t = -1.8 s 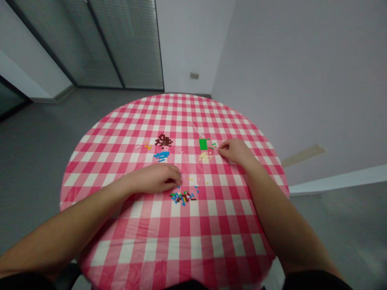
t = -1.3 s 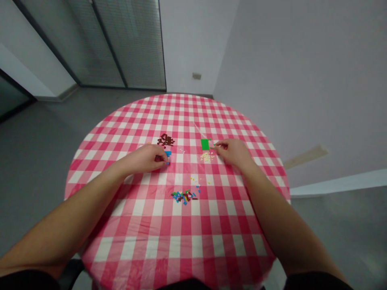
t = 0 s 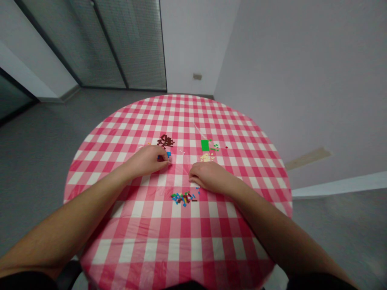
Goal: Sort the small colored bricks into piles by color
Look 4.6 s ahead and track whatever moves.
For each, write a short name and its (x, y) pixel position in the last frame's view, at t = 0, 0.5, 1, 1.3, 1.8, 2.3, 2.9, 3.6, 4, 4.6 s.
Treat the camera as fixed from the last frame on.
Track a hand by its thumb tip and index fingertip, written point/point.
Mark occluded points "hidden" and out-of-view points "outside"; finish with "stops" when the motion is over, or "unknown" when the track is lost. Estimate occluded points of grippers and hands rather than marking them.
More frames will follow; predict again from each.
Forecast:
small yellow brick: hidden hidden hidden (192, 180) (188, 177) (148, 142) (152, 148) (153, 149) (153, 150) hidden
small cream brick: hidden hidden hidden hidden (199, 178) (199, 179) (194, 177) (203, 164) hidden hidden
small white brick: hidden hidden hidden hidden hidden hidden hidden hidden (192, 184) (194, 170)
left hand: (169, 161)/(167, 164) (178, 176)/(179, 179) (190, 180)/(191, 177) (192, 180)/(193, 181) (187, 176)/(188, 179) (149, 141)/(146, 144) (153, 146)/(149, 150) (153, 146)/(149, 151) (153, 145)/(149, 150) (156, 148)/(152, 151)
right hand: (190, 179)/(191, 181) (189, 180)/(189, 181) (194, 162)/(194, 167) (198, 172)/(195, 175) (201, 178)/(199, 181) (202, 180)/(201, 183) (200, 178)/(194, 181) (208, 167)/(204, 172) (197, 184)/(194, 190) (195, 171)/(195, 176)

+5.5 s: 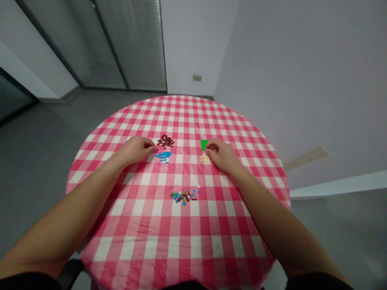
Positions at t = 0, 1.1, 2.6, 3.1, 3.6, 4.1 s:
small white brick: (206, 149) (195, 147) hidden hidden hidden hidden
thin yellow brick: hidden hidden hidden (174, 193) (184, 178) (184, 166)
left hand: (157, 147)/(155, 151) (159, 147)/(157, 151) (173, 198)/(175, 196) (176, 193)/(172, 197) (183, 181)/(183, 181) (183, 167)/(183, 169)
right hand: (207, 150)/(206, 149) (199, 148)/(193, 147) (211, 185)/(208, 187) (219, 184)/(215, 181) (192, 178)/(191, 180) (185, 168)/(182, 172)

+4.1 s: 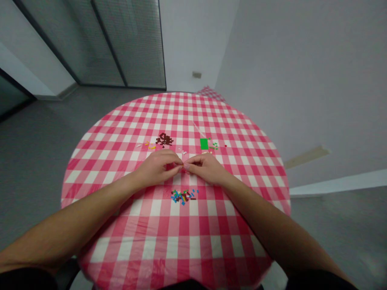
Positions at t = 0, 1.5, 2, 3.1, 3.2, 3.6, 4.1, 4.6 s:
thin yellow brick: (183, 165) (152, 144) stops
small blue brick: hidden hidden hidden (182, 173) (183, 170) (183, 166) (178, 163) (181, 162)
left hand: (182, 166)/(181, 168) (152, 141)/(151, 144) (174, 197)/(179, 191) (180, 175)/(181, 177) (180, 172)/(182, 174) (183, 166)/(183, 169) (175, 164)/(180, 161) (180, 163)/(182, 165)
right hand: (183, 167)/(181, 171) (181, 192)/(178, 196) (192, 184)/(185, 185) (183, 175)/(183, 178) (183, 172)/(184, 175) (183, 166)/(184, 169) (184, 170)/(182, 171) (183, 161)/(182, 166)

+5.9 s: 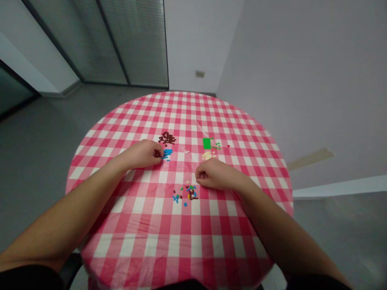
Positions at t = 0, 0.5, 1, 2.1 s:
tiny light blue brick: (197, 180) (184, 171) (177, 161) hidden
left hand: (158, 159)/(162, 160) (183, 171)/(183, 170) (175, 162)/(177, 166) (181, 189)/(185, 190)
right hand: (204, 180)/(203, 185) (185, 172)/(186, 172) (186, 173)/(183, 172) (195, 163)/(190, 165)

